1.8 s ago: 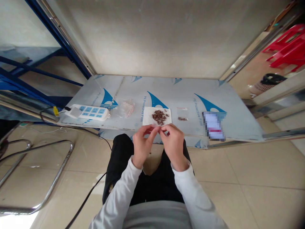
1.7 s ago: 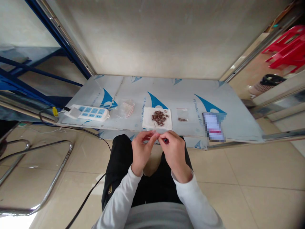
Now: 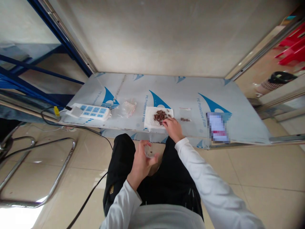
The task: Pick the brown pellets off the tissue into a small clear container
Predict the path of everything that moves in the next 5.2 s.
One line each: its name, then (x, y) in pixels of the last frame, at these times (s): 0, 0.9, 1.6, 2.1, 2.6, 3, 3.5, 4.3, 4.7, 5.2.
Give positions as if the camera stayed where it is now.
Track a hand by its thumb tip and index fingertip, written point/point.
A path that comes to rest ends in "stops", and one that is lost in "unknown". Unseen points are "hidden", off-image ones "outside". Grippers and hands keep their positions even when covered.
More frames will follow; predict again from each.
small clear zip bag: (149, 151) (160, 129) (160, 129) (158, 134) (161, 141) (159, 144) (158, 137) (155, 138) stops
left hand: (156, 152)/(150, 146) (167, 132)/(162, 124) (168, 131)/(159, 123) (161, 137)/(157, 133) (154, 142)/(153, 147) (155, 139)/(153, 147) (155, 134)/(156, 141) (154, 137)/(155, 144) stops
right hand: (163, 123)/(162, 124) (163, 127)/(160, 127) (162, 129)/(161, 125) (165, 134)/(165, 137) (168, 140)/(168, 143) (169, 126)/(166, 123) (165, 123)/(165, 124) (166, 126)/(162, 123) (160, 123)/(162, 123) (159, 125)/(160, 125)

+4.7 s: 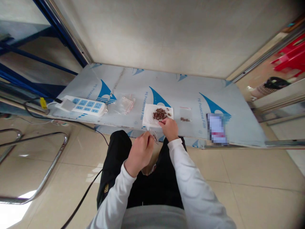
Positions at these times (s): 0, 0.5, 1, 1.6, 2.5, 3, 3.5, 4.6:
small clear zip bag: (154, 137) (154, 137) (159, 140) (158, 140) (154, 144) (158, 146) (158, 149) (166, 159)
left hand: (151, 136)/(151, 144) (153, 136)/(152, 143) (157, 140)/(157, 147) (157, 139)/(156, 147) (152, 140)/(151, 150) (157, 142)/(156, 151) (155, 144)/(155, 153) (154, 157)/(159, 155)
right hand: (160, 122)/(161, 122) (160, 124)/(160, 125) (161, 139)/(161, 141) (161, 141)/(158, 140) (168, 108)/(167, 108) (161, 146)/(157, 144) (159, 156)/(157, 141) (176, 160)/(178, 162)

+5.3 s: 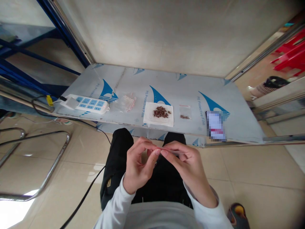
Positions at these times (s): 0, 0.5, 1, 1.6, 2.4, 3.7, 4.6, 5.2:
small clear zip bag: (165, 151) (161, 148) (163, 147) (186, 111) stops
small clear zip bag: hidden hidden hidden hidden (127, 104) (158, 156) (150, 153) (152, 143)
left hand: (158, 152)/(160, 152) (153, 147)/(153, 148) (154, 145)/(156, 146) (135, 128)/(136, 127) (127, 108)/(127, 106) (162, 167)/(158, 154) (156, 154)/(152, 144) (157, 143)/(153, 134)
right hand: (162, 153)/(161, 152) (169, 149)/(169, 148) (173, 148)/(173, 144) (195, 105)/(200, 101) (171, 136)/(169, 131) (163, 156)/(160, 148) (168, 118)/(168, 116) (167, 129)/(167, 129)

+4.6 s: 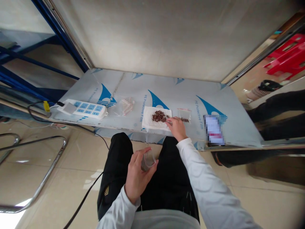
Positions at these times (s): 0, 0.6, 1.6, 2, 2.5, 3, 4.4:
small clear zip bag: (149, 159) (150, 149) (148, 150) (150, 151) (147, 151) stops
left hand: (154, 160)/(151, 149) (155, 149)/(152, 139) (154, 150)/(150, 141) (156, 152)/(154, 141) (153, 150)/(149, 141) stops
right hand: (167, 122)/(166, 120) (166, 135)/(165, 134) (163, 123)/(163, 123) (159, 152)/(156, 153) (167, 122)/(167, 119) (164, 120)/(164, 118) (170, 117)/(170, 115)

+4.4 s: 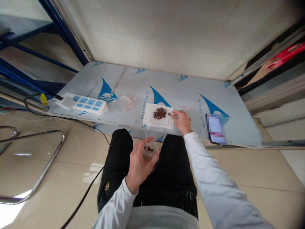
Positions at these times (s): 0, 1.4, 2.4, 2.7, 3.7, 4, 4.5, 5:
small clear zip bag: (150, 149) (152, 151) (163, 157) (163, 160) (159, 157) (161, 156) (164, 161) (163, 165)
left hand: (157, 150)/(152, 139) (159, 153)/(155, 141) (157, 152)/(158, 152) (156, 155)/(157, 152) (147, 150)/(147, 150) (150, 150)/(150, 148) (152, 154)/(153, 155) (158, 161)/(158, 157)
right hand: (173, 115)/(172, 113) (158, 154)/(151, 152) (172, 159)/(172, 151) (162, 157)/(160, 152) (167, 153)/(165, 152) (170, 152)/(167, 153) (161, 163)/(162, 151) (162, 163)/(160, 161)

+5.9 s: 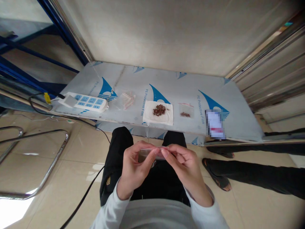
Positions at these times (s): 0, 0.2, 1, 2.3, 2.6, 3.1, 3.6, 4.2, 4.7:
small clear zip bag: (153, 153) (156, 154) hidden (187, 109) stops
small clear zip bag: hidden hidden (124, 104) (150, 134) (153, 143) (154, 153) (155, 153) (155, 149) (146, 144)
left hand: (159, 152)/(160, 151) (161, 153)/(161, 151) (126, 108)/(124, 105) (150, 139)/(151, 136) (156, 142)/(156, 144) (155, 147)/(154, 153) (155, 150)/(153, 158) (159, 153)/(162, 137) (151, 149)/(149, 140)

